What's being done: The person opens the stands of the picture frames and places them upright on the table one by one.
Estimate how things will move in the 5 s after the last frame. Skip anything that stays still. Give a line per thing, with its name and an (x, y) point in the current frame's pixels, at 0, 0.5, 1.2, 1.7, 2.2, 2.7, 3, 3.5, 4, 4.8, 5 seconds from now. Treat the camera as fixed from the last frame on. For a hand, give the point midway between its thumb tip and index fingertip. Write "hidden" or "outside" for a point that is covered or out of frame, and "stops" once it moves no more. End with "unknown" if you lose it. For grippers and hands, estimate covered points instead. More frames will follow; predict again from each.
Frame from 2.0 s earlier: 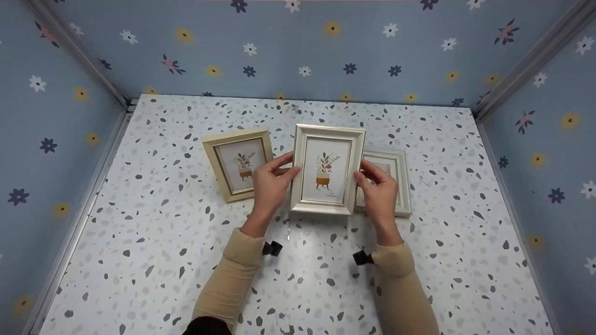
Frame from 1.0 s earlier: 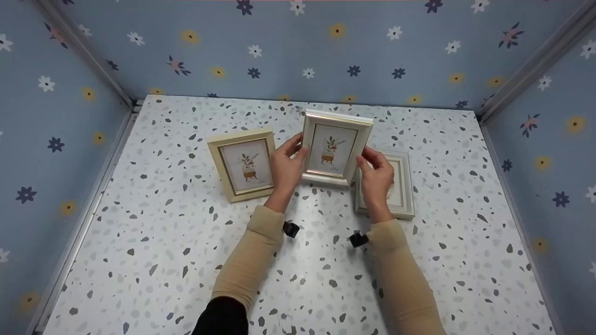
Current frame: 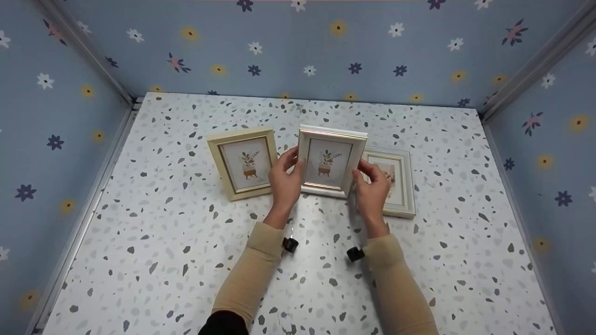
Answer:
left hand: (294, 150) (293, 151) (290, 158) (307, 167) (336, 180) (354, 188) (359, 191) (358, 190) (359, 189) (363, 194) (363, 195)
right hand: (350, 161) (349, 163) (364, 166) (379, 171) (397, 177) (409, 182) (411, 182) (411, 178) (418, 176) (413, 185) (415, 184)

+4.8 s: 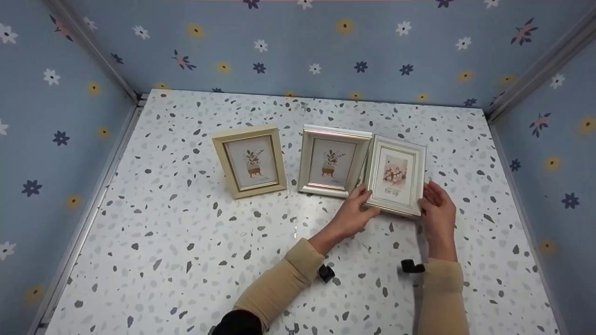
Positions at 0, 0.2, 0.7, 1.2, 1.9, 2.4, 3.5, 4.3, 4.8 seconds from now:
white picture frame with pink flower photo: (396, 175) (400, 174) (408, 175) (416, 178) (420, 185) (423, 189) (424, 206) (429, 207) (419, 207)
left hand: (367, 194) (368, 195) (371, 197) (374, 195) (367, 192) (365, 195) (358, 190) (350, 183) (354, 187)
right hand: (417, 185) (420, 184) (421, 184) (428, 186) (429, 189) (425, 189) (411, 193) (416, 195) (422, 198)

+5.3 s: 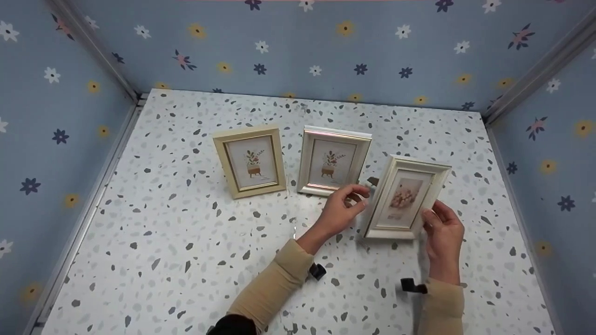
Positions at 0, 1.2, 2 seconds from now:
white picture frame with pink flower photo: (404, 199) (411, 183) (413, 177)
left hand: (361, 192) (376, 184) (380, 179)
right hand: (420, 200) (428, 192) (428, 187)

